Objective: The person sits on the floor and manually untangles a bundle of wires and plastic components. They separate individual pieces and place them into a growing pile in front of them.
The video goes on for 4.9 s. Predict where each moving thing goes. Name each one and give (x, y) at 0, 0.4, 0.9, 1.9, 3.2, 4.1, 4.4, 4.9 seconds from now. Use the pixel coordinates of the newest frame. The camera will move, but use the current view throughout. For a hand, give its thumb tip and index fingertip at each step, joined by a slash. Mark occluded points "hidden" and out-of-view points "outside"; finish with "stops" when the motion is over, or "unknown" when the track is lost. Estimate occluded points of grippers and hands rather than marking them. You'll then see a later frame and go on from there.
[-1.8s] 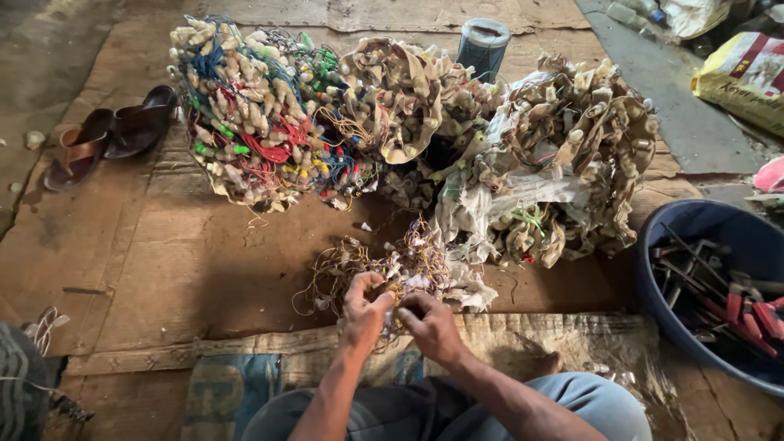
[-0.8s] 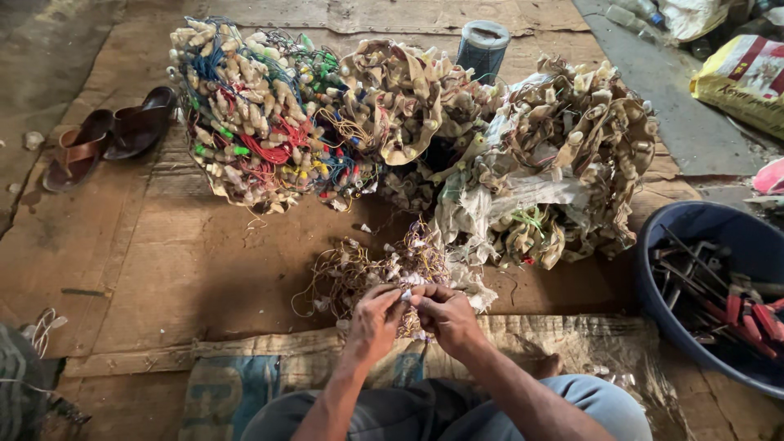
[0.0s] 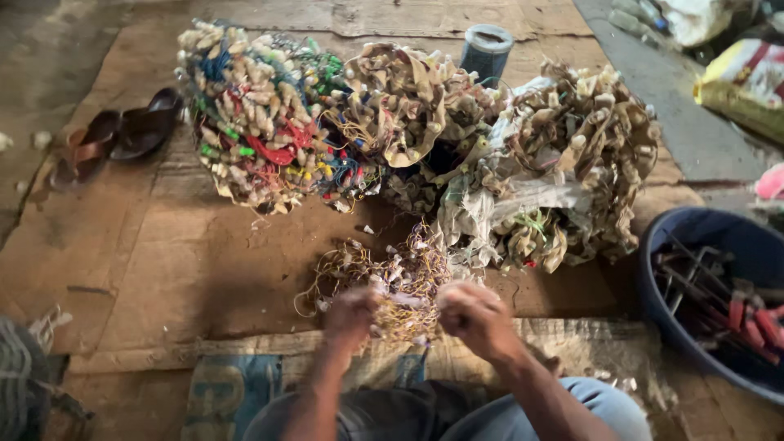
left hand: (374, 301)/(380, 292) (373, 277)/(385, 277) (362, 274)/(380, 277) (390, 285)/(388, 276) (405, 300)/(405, 291) (392, 315)/(404, 296) (398, 317)/(405, 298) (402, 304)/(401, 292)
right hand: (453, 296)/(452, 316) (433, 291)/(426, 288) (417, 305)/(411, 302) (410, 310)/(409, 304) (429, 287)/(426, 289) (417, 308)/(414, 305) (424, 299)/(424, 303) (414, 297)/(411, 295)

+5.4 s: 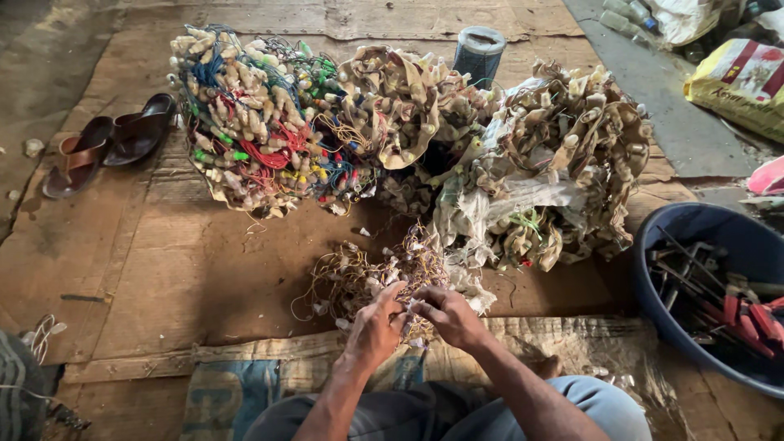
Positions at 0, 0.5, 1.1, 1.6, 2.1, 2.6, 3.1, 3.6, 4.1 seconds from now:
left hand: (404, 316)/(400, 280) (401, 311)/(405, 290) (403, 311)/(407, 294) (405, 318)/(405, 304) (364, 281)/(369, 285) (341, 276)/(349, 276) (337, 274)/(345, 273) (381, 326)/(375, 295) (328, 333)/(334, 336)
right hand: (414, 304)/(414, 301) (411, 306)/(407, 300) (416, 304)/(413, 306) (417, 301)/(420, 309) (465, 284)/(466, 305) (561, 340)/(564, 341) (463, 329)/(461, 318) (387, 321)/(383, 317) (404, 315)/(401, 304)

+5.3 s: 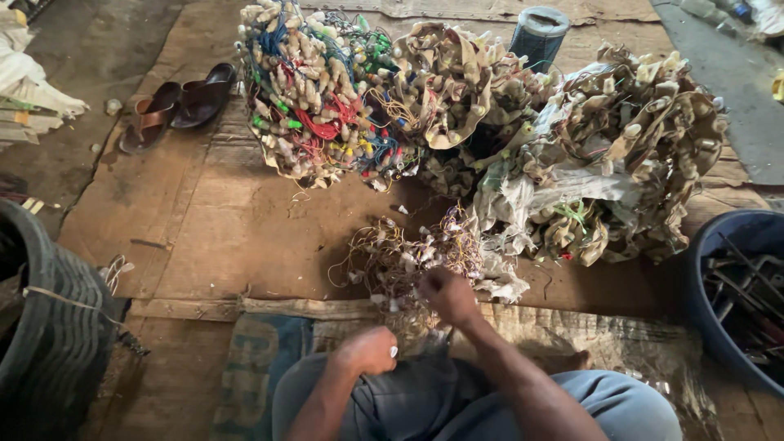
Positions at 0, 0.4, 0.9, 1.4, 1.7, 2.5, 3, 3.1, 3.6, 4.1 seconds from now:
left hand: (385, 366)/(384, 362) (399, 353)/(387, 347) (445, 300)/(445, 296) (440, 286)/(440, 297) (435, 283)/(439, 289) (434, 289)/(438, 280) (436, 289)/(436, 272) (435, 285)/(435, 270) (435, 290)/(440, 280) (433, 283)/(441, 277)
right hand: (420, 286)/(424, 284) (457, 312)/(463, 308) (453, 292)/(450, 302) (448, 291)/(445, 289) (452, 279)/(451, 284) (446, 275)/(443, 269) (444, 283)/(440, 275) (444, 284)/(438, 273) (448, 278)/(447, 286) (444, 278)/(442, 285)

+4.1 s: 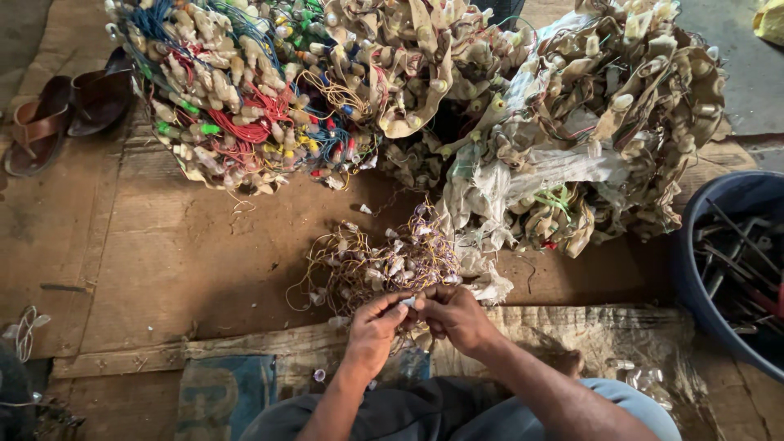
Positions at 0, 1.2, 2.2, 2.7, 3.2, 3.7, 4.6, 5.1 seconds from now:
left hand: (405, 307)/(414, 297) (364, 287)/(362, 307) (403, 313)/(405, 307) (386, 301)/(391, 294) (399, 317)/(400, 302) (399, 318)/(398, 297) (399, 319)/(408, 299) (398, 332)/(401, 319)
right hand: (416, 303)/(415, 308) (479, 296)/(468, 296) (411, 303)/(409, 301) (413, 300)/(413, 303) (421, 293)/(414, 295) (414, 306)/(408, 295) (419, 294)/(419, 307) (415, 314)/(420, 318)

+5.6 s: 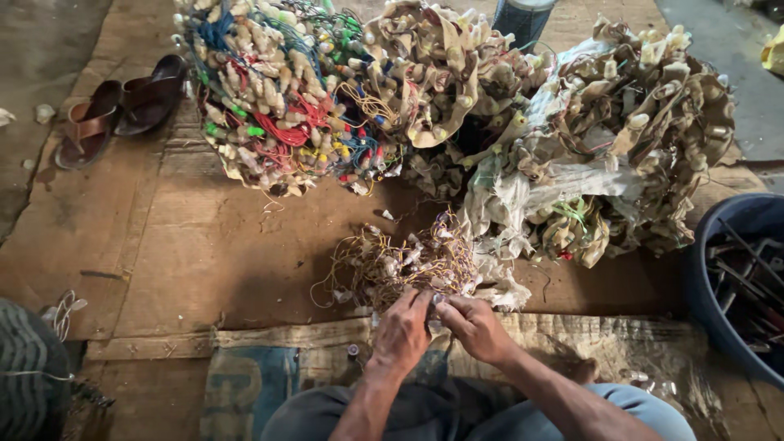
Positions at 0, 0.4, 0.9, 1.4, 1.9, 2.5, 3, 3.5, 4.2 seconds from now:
left hand: (423, 319)/(430, 292) (420, 306)/(423, 293) (424, 309)/(427, 293) (425, 315)/(437, 301) (409, 304)/(412, 297) (402, 286)/(399, 285) (435, 321)/(438, 306) (415, 311)/(420, 307) (396, 297)/(402, 286)
right hand: (442, 305)/(444, 323) (449, 310)/(433, 308) (443, 298)/(443, 314) (445, 306)/(444, 321) (437, 338)/(434, 342) (451, 319)/(453, 332) (449, 307)/(450, 327) (491, 316)/(493, 338) (431, 327)/(431, 322)

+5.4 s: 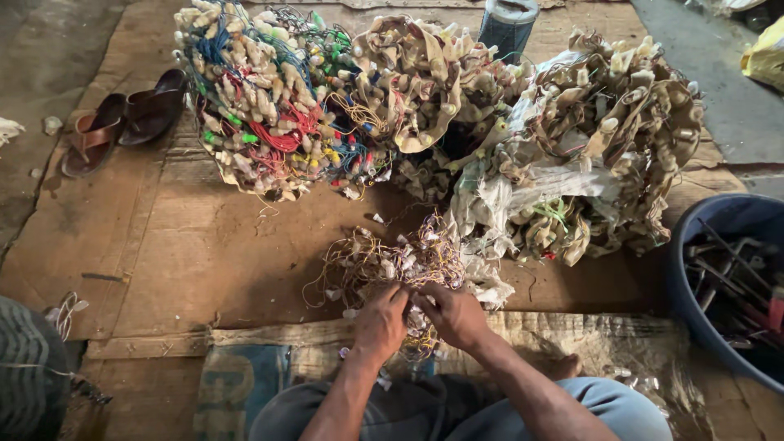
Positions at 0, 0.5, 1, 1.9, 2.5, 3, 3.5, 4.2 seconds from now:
left hand: (400, 317)/(405, 288) (402, 321)/(405, 291) (403, 302)/(412, 289) (400, 312)/(404, 300) (398, 306)/(401, 286) (400, 310)/(403, 282) (401, 309)/(408, 291) (392, 296)/(395, 286)
right hand: (416, 300)/(420, 290) (417, 306)/(418, 299) (422, 297)/(419, 301) (414, 303)/(416, 295) (432, 289)/(427, 291) (422, 297)/(416, 305) (421, 296)/(422, 311) (415, 299)/(419, 311)

